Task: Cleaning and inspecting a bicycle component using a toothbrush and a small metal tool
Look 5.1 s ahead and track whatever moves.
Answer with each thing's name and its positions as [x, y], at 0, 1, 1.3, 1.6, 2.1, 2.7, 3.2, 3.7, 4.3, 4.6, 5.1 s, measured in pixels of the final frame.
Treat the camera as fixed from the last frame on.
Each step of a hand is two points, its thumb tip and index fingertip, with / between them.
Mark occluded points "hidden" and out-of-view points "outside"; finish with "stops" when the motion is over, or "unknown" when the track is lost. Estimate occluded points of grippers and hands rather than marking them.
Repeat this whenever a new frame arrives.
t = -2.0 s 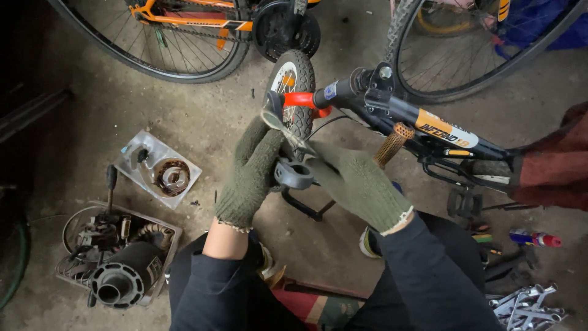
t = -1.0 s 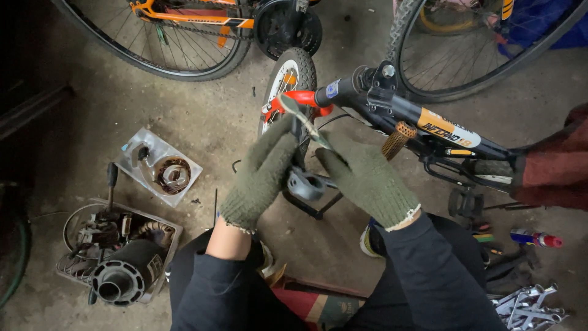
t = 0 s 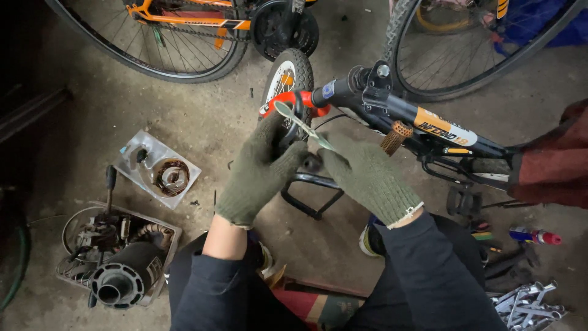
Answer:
white and green toothbrush: [311, 132] [312, 135] [326, 124] [304, 142] [298, 144] [291, 149] [320, 126] [322, 126] [314, 130] [318, 125] [323, 123]
dark gray brake lever: [293, 133] [287, 123] [286, 120] [285, 115] [289, 116] [285, 120] [291, 121] stops
left hand: [306, 151]/[294, 110] [294, 133]/[276, 98] [294, 133]/[274, 96] [289, 124]/[277, 112] [283, 130]/[259, 90] [282, 140]/[262, 92] [297, 132]/[281, 107] [293, 136]/[281, 104] [292, 137]/[287, 114] [291, 131]/[288, 116] [290, 131]/[285, 115]
right hand: [329, 158]/[317, 144] [332, 162]/[334, 144] [338, 147]/[334, 135] [306, 167]/[324, 167] [307, 168]/[319, 163] [308, 181]/[303, 169] [326, 157]/[331, 139] [328, 155]/[335, 147] [328, 154]/[328, 151] [334, 150]/[336, 151] [339, 151]/[339, 152]

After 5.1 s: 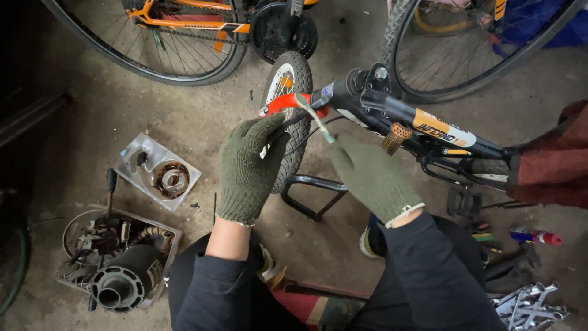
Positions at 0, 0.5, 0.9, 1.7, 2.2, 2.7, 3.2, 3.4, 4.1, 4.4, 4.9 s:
white and green toothbrush: [322, 126] [319, 130] [321, 128] [317, 129] [320, 130] [317, 132] [307, 139] [309, 137] [322, 127] stops
right hand: [338, 153]/[337, 154] [333, 155]/[340, 169] [328, 158]/[341, 160] [332, 158]/[340, 159] [333, 157]/[341, 162] [332, 161]/[334, 167] [310, 176]/[327, 161] [330, 168]/[337, 168] [324, 156]/[336, 157] [331, 154]/[334, 140] [336, 157]/[332, 138]

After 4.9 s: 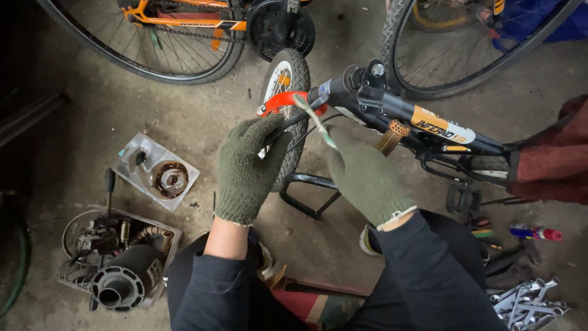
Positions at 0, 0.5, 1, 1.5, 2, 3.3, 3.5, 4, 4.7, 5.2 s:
white and green toothbrush: [320, 125] [315, 130] [311, 133] [316, 129] [322, 125] [308, 135] [331, 119] [335, 116] [331, 122] [356, 103]
right hand: [334, 155]/[330, 136] [329, 154]/[338, 157] [324, 165]/[320, 139] [327, 159]/[329, 140] [335, 155]/[333, 133] [305, 162]/[322, 171] [327, 142]/[341, 133] [337, 140]/[351, 137] [344, 141]/[347, 125] [357, 129]/[361, 119]

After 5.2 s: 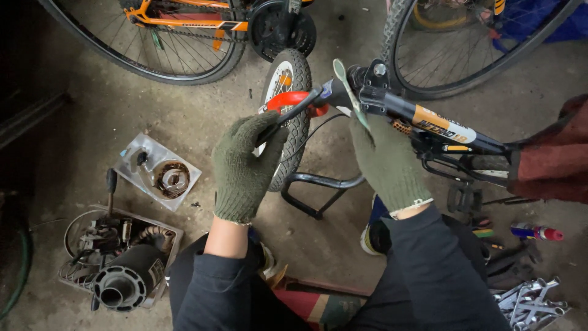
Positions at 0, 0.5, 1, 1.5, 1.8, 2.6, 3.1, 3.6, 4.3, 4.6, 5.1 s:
white and green toothbrush: [355, 101] [323, 116] [329, 100] [313, 119] [306, 123] [321, 123] [321, 122] [320, 121] [316, 125] [319, 122] [323, 121]
dark gray brake lever: [284, 119] [282, 118] [297, 133] [299, 140] [291, 135] [297, 136] [296, 135] [296, 136] [289, 134] [292, 135] [300, 136]
left hand: [287, 130]/[278, 119] [284, 127]/[275, 114] [295, 142]/[285, 115] [301, 154]/[303, 134] [306, 141]/[304, 128] [304, 150]/[299, 114] [299, 147]/[287, 107] [303, 152]/[293, 111] [296, 148]/[286, 105] [298, 145]/[291, 105] [300, 150]/[299, 109]
right hand: [356, 127]/[360, 117] [320, 144]/[324, 130] [332, 138]/[325, 111] [318, 151]/[311, 148] [314, 152]/[310, 144] [325, 147]/[325, 132] [322, 149]/[321, 109] [321, 152]/[323, 113] [323, 158]/[316, 139] [325, 159]/[315, 139] [328, 166]/[320, 147]

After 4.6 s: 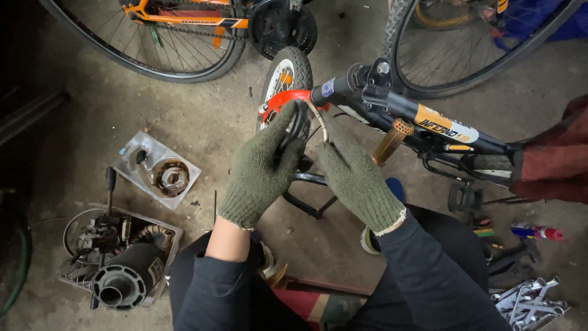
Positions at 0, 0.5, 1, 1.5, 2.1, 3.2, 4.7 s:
white and green toothbrush: [322, 121] [326, 120] [319, 126] [325, 121] [316, 133] [304, 141] [307, 151]
dark gray brake lever: [294, 134] [302, 135] [300, 137] [298, 135] [296, 134] [275, 122] [299, 129]
left hand: [300, 144]/[294, 103] [302, 150]/[302, 108] [311, 144]/[303, 110] [303, 145]/[296, 105] [305, 142]/[298, 105] [284, 129]/[277, 104] [303, 137]/[296, 111]
right hand: [327, 158]/[317, 138] [330, 165]/[322, 146] [325, 163]/[318, 155] [326, 164]/[321, 149] [319, 165]/[307, 142] [313, 180]/[302, 164] [307, 170]/[303, 145]

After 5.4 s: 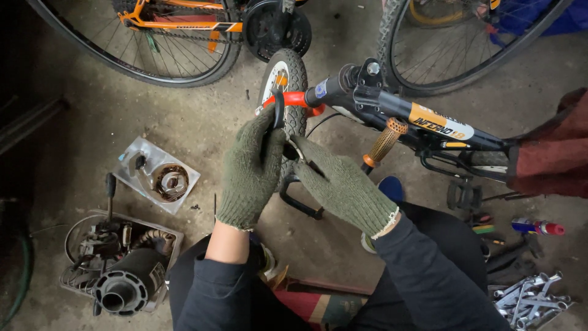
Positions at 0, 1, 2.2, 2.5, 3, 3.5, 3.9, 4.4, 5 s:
dark gray brake lever: [277, 125] [281, 128] [283, 128] [273, 124] [290, 129] [278, 125] [280, 126] [281, 126] [275, 125]
left hand: [279, 134]/[274, 111] [285, 134]/[279, 107] [290, 135]/[283, 111] [278, 132]/[268, 111] [294, 137]/[286, 114] [283, 135]/[276, 112] [286, 132]/[278, 110] [287, 133]/[282, 111] [278, 133]/[272, 112]
right hand: [300, 175]/[294, 142] [302, 173]/[295, 138] [301, 177]/[295, 143] [307, 178]/[296, 141] [309, 175]/[301, 144] [312, 177]/[300, 144] [300, 194]/[301, 175] [306, 174]/[297, 141] [306, 176]/[296, 144]

